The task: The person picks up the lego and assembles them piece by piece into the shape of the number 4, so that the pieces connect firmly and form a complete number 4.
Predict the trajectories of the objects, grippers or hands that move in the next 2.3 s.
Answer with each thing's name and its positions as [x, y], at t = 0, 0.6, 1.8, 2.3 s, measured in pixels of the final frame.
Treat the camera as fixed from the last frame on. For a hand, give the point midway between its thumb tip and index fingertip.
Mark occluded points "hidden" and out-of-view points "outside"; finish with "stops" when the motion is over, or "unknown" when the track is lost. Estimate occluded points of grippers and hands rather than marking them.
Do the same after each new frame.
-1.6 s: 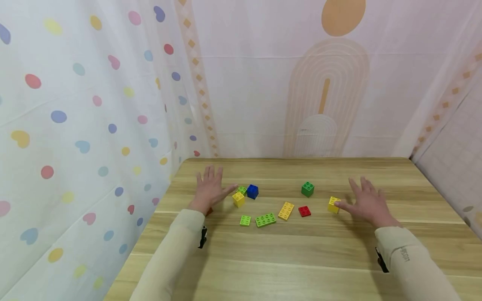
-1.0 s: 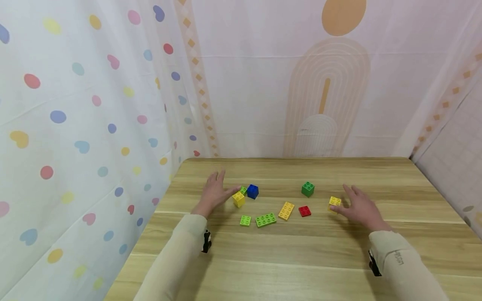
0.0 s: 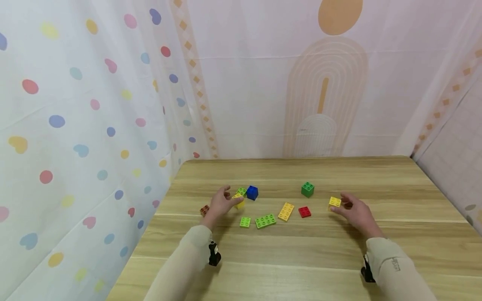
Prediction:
yellow square lego brick: [240, 201] [238, 200] [241, 195] [260, 188]
yellow square lego brick: [334, 204] [334, 205] [328, 204] [321, 206]
left hand: [225, 191] [228, 199] [230, 193] [249, 186]
right hand: [323, 200] [322, 203] [316, 204] [310, 206]

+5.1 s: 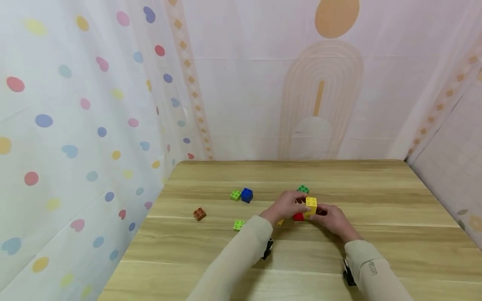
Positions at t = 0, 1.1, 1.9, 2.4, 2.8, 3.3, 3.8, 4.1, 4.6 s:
left hand: [299, 203] [299, 204] [275, 190] [248, 200] [247, 212] [248, 222] [248, 226] [248, 226] [246, 222]
right hand: [297, 211] [300, 200] [298, 202] stops

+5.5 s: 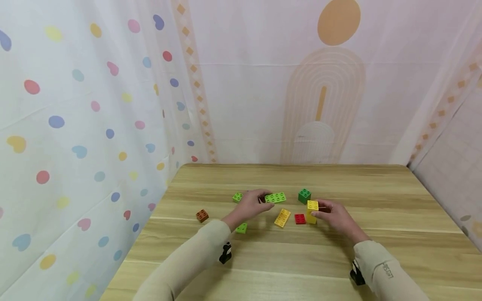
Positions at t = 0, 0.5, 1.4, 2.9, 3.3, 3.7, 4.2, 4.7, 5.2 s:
long lime green lego plate: [276, 198] [287, 194] [307, 201] stops
left hand: [263, 199] [274, 196] [292, 201] [294, 203] [293, 203] [293, 203] [293, 203] [293, 202] [284, 190]

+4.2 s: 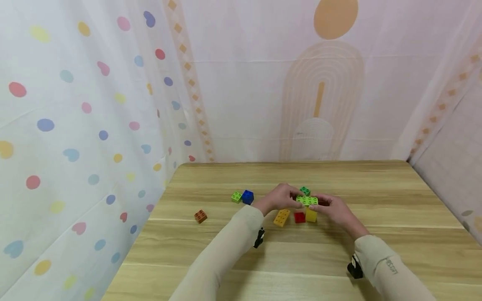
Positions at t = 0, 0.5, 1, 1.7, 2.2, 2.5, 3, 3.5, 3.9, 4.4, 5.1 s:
left hand: [292, 202] [292, 201] [282, 189] [271, 191] [267, 193] [267, 198] [270, 209] [272, 216] [273, 218] [271, 218] [268, 214]

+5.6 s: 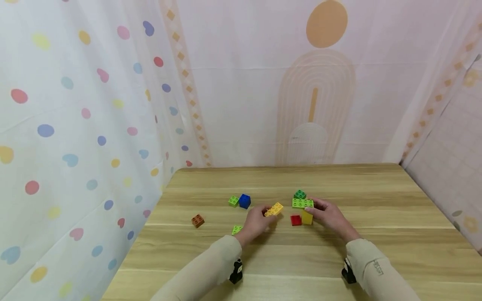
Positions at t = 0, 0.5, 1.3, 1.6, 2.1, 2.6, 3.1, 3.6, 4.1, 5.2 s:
long yellow-orange lego plate: [274, 210] [275, 204] [284, 194] [291, 199] stops
left hand: [264, 211] [265, 206] [273, 196] [279, 199] [281, 200] [281, 201] [281, 201] [283, 202] [283, 201] [277, 196]

